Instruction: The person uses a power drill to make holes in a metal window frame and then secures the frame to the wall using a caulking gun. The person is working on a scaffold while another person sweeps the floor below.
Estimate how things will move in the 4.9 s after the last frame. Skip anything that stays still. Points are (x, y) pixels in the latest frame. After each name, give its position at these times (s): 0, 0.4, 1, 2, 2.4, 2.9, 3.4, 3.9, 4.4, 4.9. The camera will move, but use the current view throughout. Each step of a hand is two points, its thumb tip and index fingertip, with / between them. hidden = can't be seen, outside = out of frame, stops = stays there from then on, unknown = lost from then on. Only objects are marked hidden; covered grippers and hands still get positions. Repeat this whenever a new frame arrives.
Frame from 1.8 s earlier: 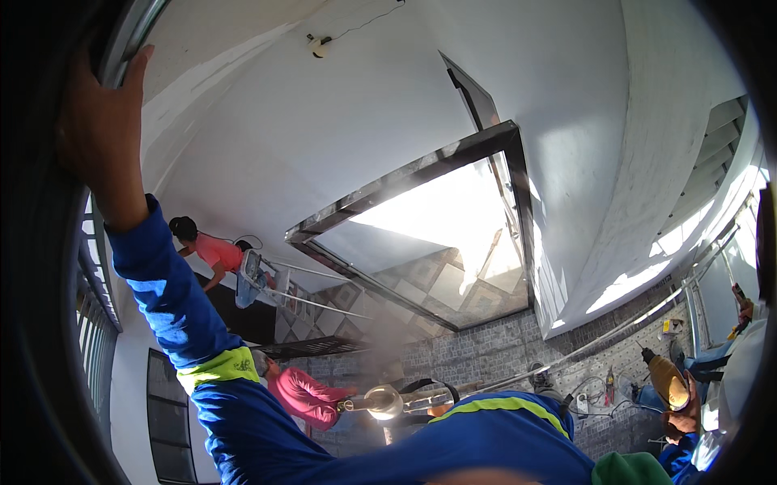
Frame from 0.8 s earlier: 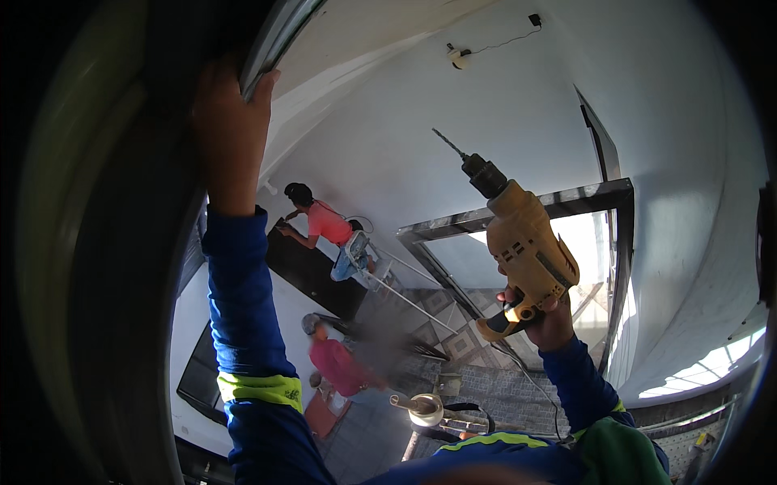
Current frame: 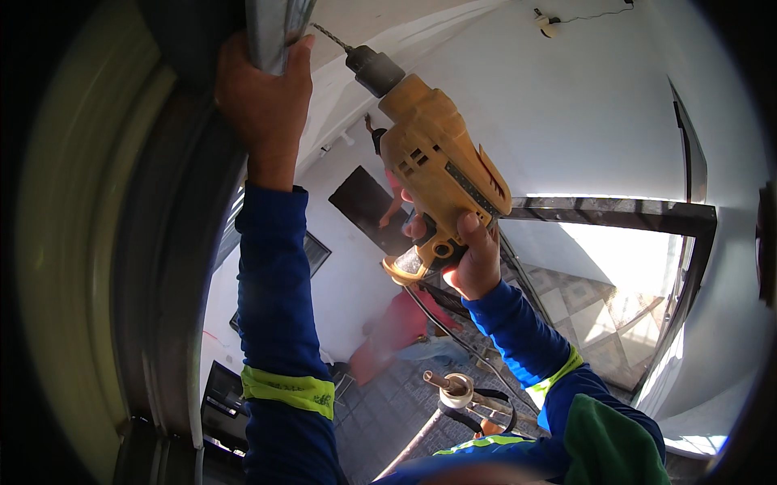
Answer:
yellow power drill: (439, 161) (433, 162) (423, 173) (443, 164) (447, 158) (449, 154) (446, 153) (448, 150) (444, 151) (418, 126)
left hand: (311, 38)/(268, 36) (308, 37)/(273, 36) (303, 40)/(263, 30) (315, 36)/(280, 25) (314, 29)/(287, 15) (312, 28)/(288, 19) (312, 28)/(288, 16) (314, 27)/(286, 8) (311, 26)/outside (317, 28)/outside
right hand: (471, 213)/(431, 172) (466, 212)/(421, 177) (464, 207)/(403, 208) (470, 210)/(422, 192) (480, 200)/(427, 191) (477, 198)/(427, 195) (481, 201)/(425, 193) (476, 194)/(429, 201) (479, 195)/(422, 193) (456, 170)/(403, 166)

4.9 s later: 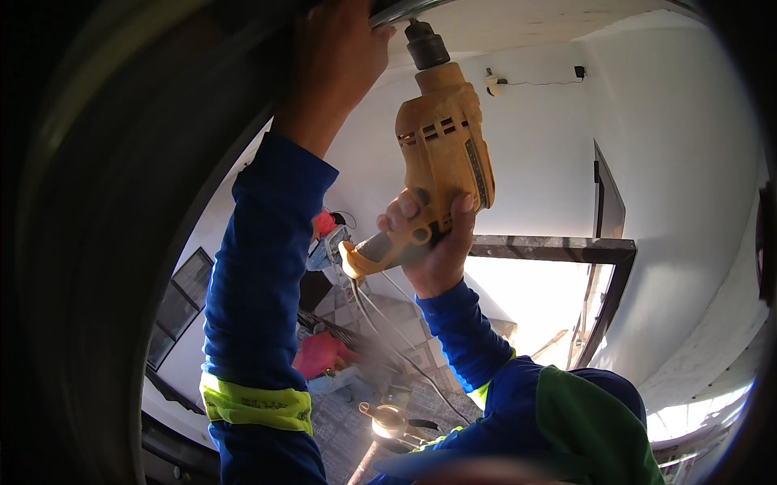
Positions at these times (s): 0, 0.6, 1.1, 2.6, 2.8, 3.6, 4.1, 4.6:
yellow power drill: (442, 145) (447, 142) (443, 145) (587, 483) outside hidden hidden hidden
black rivet gun with yellow handles: hidden hidden hidden hidden hidden (685, 460) (635, 420) (427, 163)
right hand: (472, 190)/(411, 179) (468, 192)/(416, 179) (431, 202)/(414, 184) outside outside unknown

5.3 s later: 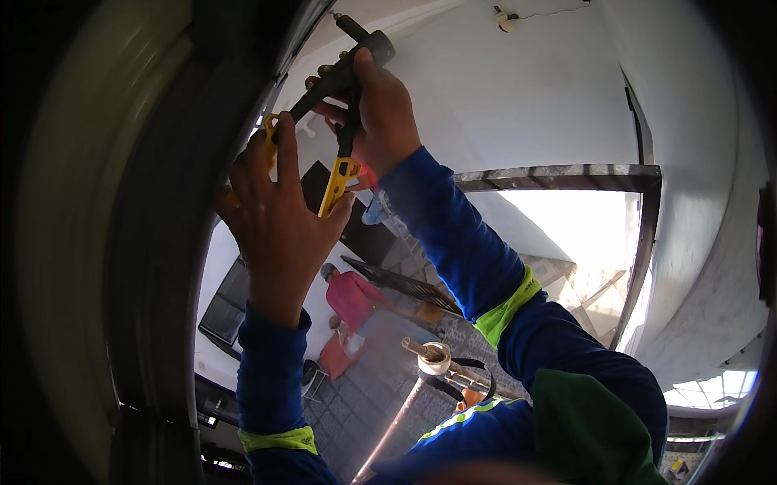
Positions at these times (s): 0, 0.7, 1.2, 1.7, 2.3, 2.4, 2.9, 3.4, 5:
black rivet gun with yellow handles: (334, 99) (305, 102) (292, 103) (301, 101) (307, 105) (306, 103) (296, 107) (298, 97) hidden
left hand: (336, 193)/(286, 120) (289, 193)/(235, 112) (260, 172)/(230, 108) (269, 127)/(243, 141) (257, 121)/(229, 125) (252, 120)/(221, 128) (279, 195)/(220, 122) (250, 172)/(222, 128) unknown
right hand: (367, 48)/(337, 66) (350, 71)/(293, 67) (335, 47)/(274, 55) (318, 52)/(276, 62) (327, 139)/(308, 112) (319, 112)/(290, 93) (340, 67)/(260, 73) (309, 49)/(254, 75) unknown

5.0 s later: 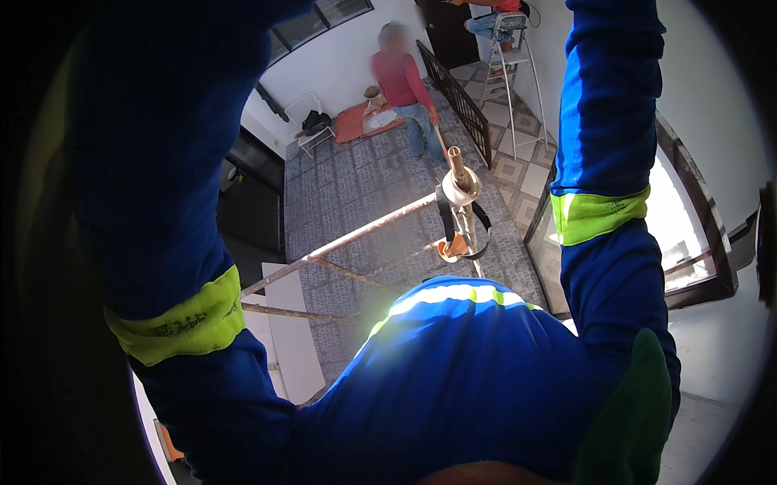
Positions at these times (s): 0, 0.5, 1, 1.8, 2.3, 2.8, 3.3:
black rivet gun with yellow handles: hidden hidden hidden (557, 242) (538, 416) (506, 455) (654, 427)

